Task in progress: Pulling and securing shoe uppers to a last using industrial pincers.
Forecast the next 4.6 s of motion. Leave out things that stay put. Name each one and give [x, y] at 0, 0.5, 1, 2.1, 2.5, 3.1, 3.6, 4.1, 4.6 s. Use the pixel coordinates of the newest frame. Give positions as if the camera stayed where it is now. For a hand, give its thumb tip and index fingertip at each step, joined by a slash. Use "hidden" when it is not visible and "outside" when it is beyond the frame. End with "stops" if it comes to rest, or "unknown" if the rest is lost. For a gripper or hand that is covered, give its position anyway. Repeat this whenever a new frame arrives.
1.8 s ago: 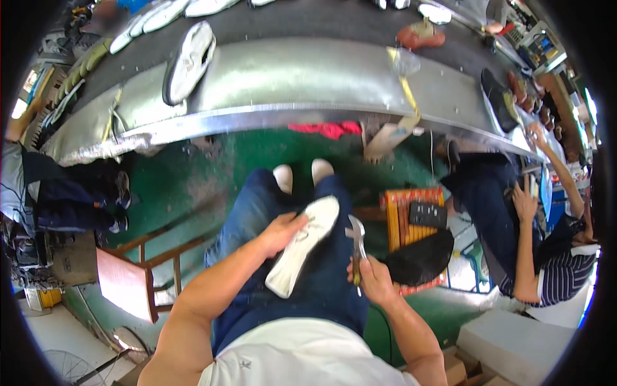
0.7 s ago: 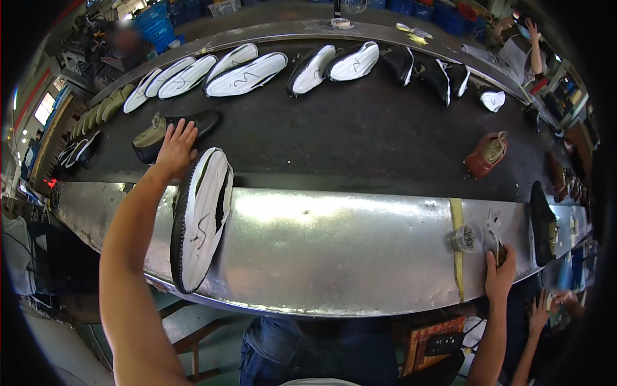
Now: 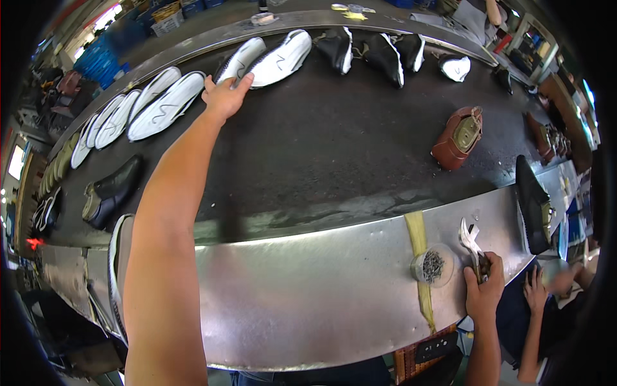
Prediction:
metal lasting pincers: [474, 249] [466, 248] [458, 235] [417, 367] outside outside outside outside outside
black shoe on last, white insole: [120, 270] [120, 270] [120, 270] outside outside outside outside outside outside
black shoe on last, white insole: [281, 59] [277, 84] [218, 342] [225, 351] stops
black shoe on last, white insole: [239, 62] [237, 73] [159, 311] [167, 346] stops
left hand: [254, 78]/[232, 80] [255, 108]/[223, 109] [195, 353]/[172, 339] outside outside outside outside outside outside
right hand: [469, 272]/[486, 257] [463, 271]/[480, 255] [458, 255]/[475, 238] [394, 380]/[394, 370] outside outside outside outside outside

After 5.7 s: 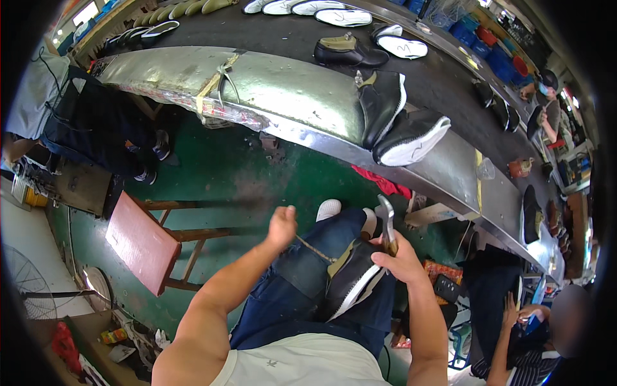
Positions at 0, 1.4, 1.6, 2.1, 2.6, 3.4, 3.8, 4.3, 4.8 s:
metal lasting pincers: [388, 226] [367, 300] [378, 286] [388, 288] [367, 298] [400, 312] [378, 304] [385, 297] [366, 293]
black shoe on last, white insole: [354, 278] [359, 284] [363, 286] [367, 290] [361, 288] [376, 288] [362, 286] [368, 289] [358, 285]
left hand: [296, 216]/[294, 216] [348, 269]/[347, 268] [355, 280]/[359, 265] [358, 299]/[373, 280] [344, 294]/[343, 275] [401, 273]/[394, 242] [361, 278]/[355, 272] [368, 281]/[359, 281] [369, 270]/[364, 259]
right hand: [372, 253]/[376, 240] [368, 317]/[374, 310] [377, 306]/[386, 300] [387, 294]/[389, 295] [369, 311]/[370, 310] [389, 324]/[386, 317] [375, 322]/[372, 321] [384, 313]/[382, 314] [361, 308]/[359, 308]

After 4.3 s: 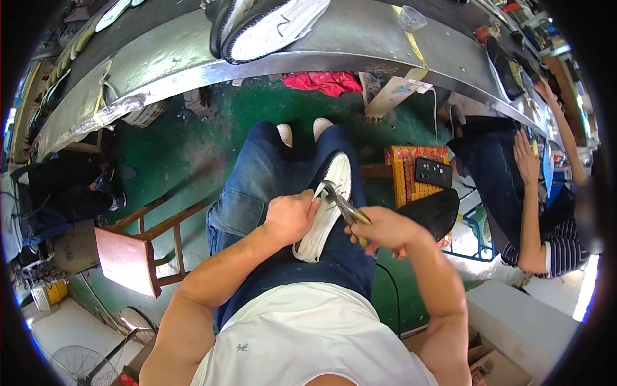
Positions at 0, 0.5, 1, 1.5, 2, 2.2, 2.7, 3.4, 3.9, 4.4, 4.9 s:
metal lasting pincers: [346, 209] [329, 211] [357, 182] [335, 227] [337, 238] [330, 251] [337, 227] [359, 213] [358, 204] [359, 181] [354, 189]
black shoe on last, white insole: [323, 207] [316, 205] [320, 206] [318, 206] [320, 206] [320, 207] [325, 206] [309, 198] [140, 75] outside outside
black shoe on last, white insole: [276, 28] [276, 28] [276, 28] [276, 28] [276, 28] [276, 28] [276, 28] [276, 28] [276, 28] [276, 28] [284, 6]
left hand: [316, 198]/[309, 202] [316, 184]/[314, 174] [331, 189]/[321, 178] [331, 194]/[319, 181] [323, 212]/[313, 179] [326, 212]/[313, 177] [313, 237]/[299, 196] [314, 172]/[312, 176] [123, 53]/[142, 41] outside [329, 3]/outside
right hand: [351, 228]/[352, 230] [328, 231]/[330, 231] [359, 206]/[361, 215] [352, 246]/[352, 231] [347, 256]/[353, 244] [342, 266]/[351, 254] [346, 252]/[349, 253] [363, 223]/[352, 230] [366, 205]/[352, 217] [368, 187]/[353, 201] [364, 193]/[349, 207]

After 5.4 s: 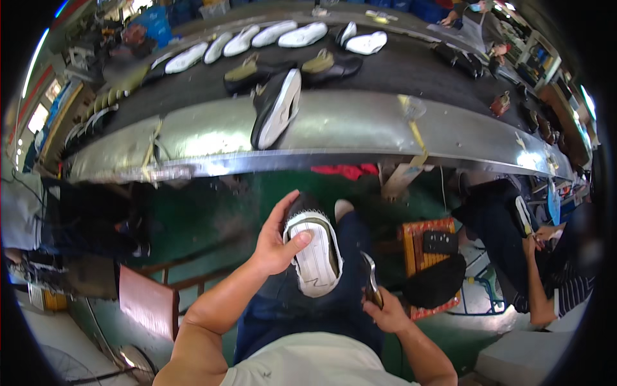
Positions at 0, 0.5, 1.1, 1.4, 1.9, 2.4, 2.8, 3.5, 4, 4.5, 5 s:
metal lasting pincers: [372, 281] [328, 289] [321, 265] [323, 262] [330, 253] [375, 273] [353, 292] [355, 269] [357, 257] [356, 279] [390, 262]
black shoe on last, white insole: [312, 247] [300, 286] [297, 275] [298, 271] [303, 270] [338, 276] [345, 276] [344, 271] [344, 270] [343, 272] [339, 274]
left hand: [311, 234]/[296, 189] [297, 267]/[292, 238] [292, 251]/[292, 232] [293, 245]/[292, 227] [287, 271]/[284, 250] [323, 288]/[329, 257] [331, 294]/[325, 266] [331, 274]/[329, 255] [338, 280]/[347, 257] [327, 287]/[318, 266] [349, 253]/[335, 234]
right hand: [364, 304]/[364, 295] [331, 309]/[325, 305] [329, 285]/[334, 272] [327, 282]/[332, 280] [319, 274]/[329, 271] [362, 293]/[367, 289] [370, 306]/[371, 288] [372, 287]/[373, 271] [366, 269]/[371, 263] [358, 290]/[364, 290] [382, 276]/[379, 279]

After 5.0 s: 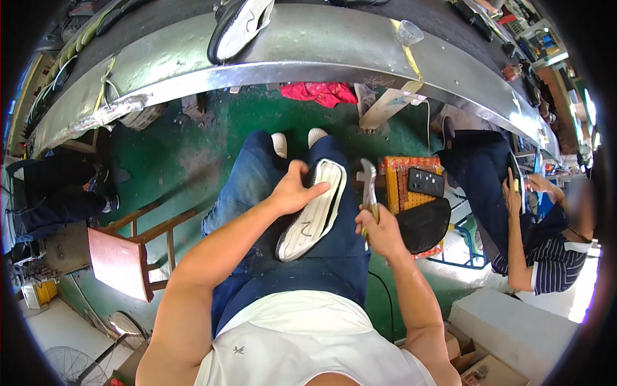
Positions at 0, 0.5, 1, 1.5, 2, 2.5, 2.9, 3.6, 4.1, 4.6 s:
metal lasting pincers: [370, 198] [330, 218] [308, 215] [368, 221] [351, 234] [340, 222] [318, 217] [351, 211] [331, 236] [318, 237]
black shoe on last, white insole: [312, 210] [300, 214] [283, 220] [299, 207] [318, 228] [318, 218] [305, 211] [307, 213] stops
left hand: [323, 186]/[306, 164] [305, 196]/[308, 158] [285, 180]/[288, 165] [259, 219]/[248, 191] [301, 248]/[290, 228] [305, 222]/[299, 225] [295, 189]/[306, 185] [315, 194]/[311, 187] [319, 200]/[318, 194] [314, 203]/[313, 195]
right hand: [361, 213]/[358, 217] [328, 235]/[320, 231] [320, 245]/[321, 232] [359, 247]/[355, 229] [349, 258]/[351, 255] [343, 242]/[348, 243] [322, 236]/[329, 234] [349, 226]/[346, 232] [344, 252]/[343, 239] [331, 251]/[337, 245]

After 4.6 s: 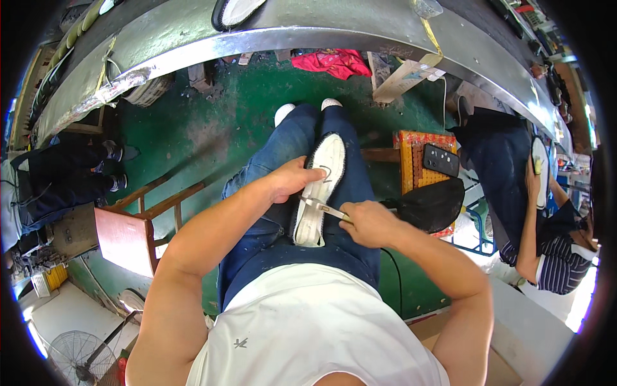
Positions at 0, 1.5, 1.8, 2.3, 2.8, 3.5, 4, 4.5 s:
metal lasting pincers: [330, 210] [346, 236] [349, 210] [333, 218] [358, 219] [339, 233] [316, 249] [316, 249]
black shoe on last, white insole: [319, 190] [326, 192] [325, 190] [324, 189] [311, 181] [308, 186] [325, 184] [336, 181]
left hand: [328, 175]/[326, 167] [320, 205]/[305, 169] [317, 217]/[304, 181] [313, 229]/[303, 180] [286, 158]/[314, 163] [283, 151]/[320, 160] [300, 147]/[314, 140] [326, 136]/[341, 146]
right hand: [343, 227]/[350, 220] [354, 253]/[362, 248] [351, 232]/[355, 234] [341, 232]/[345, 232] [356, 234]/[362, 240] [308, 235]/[329, 182] [321, 218]/[328, 163] [332, 197]/[357, 171]

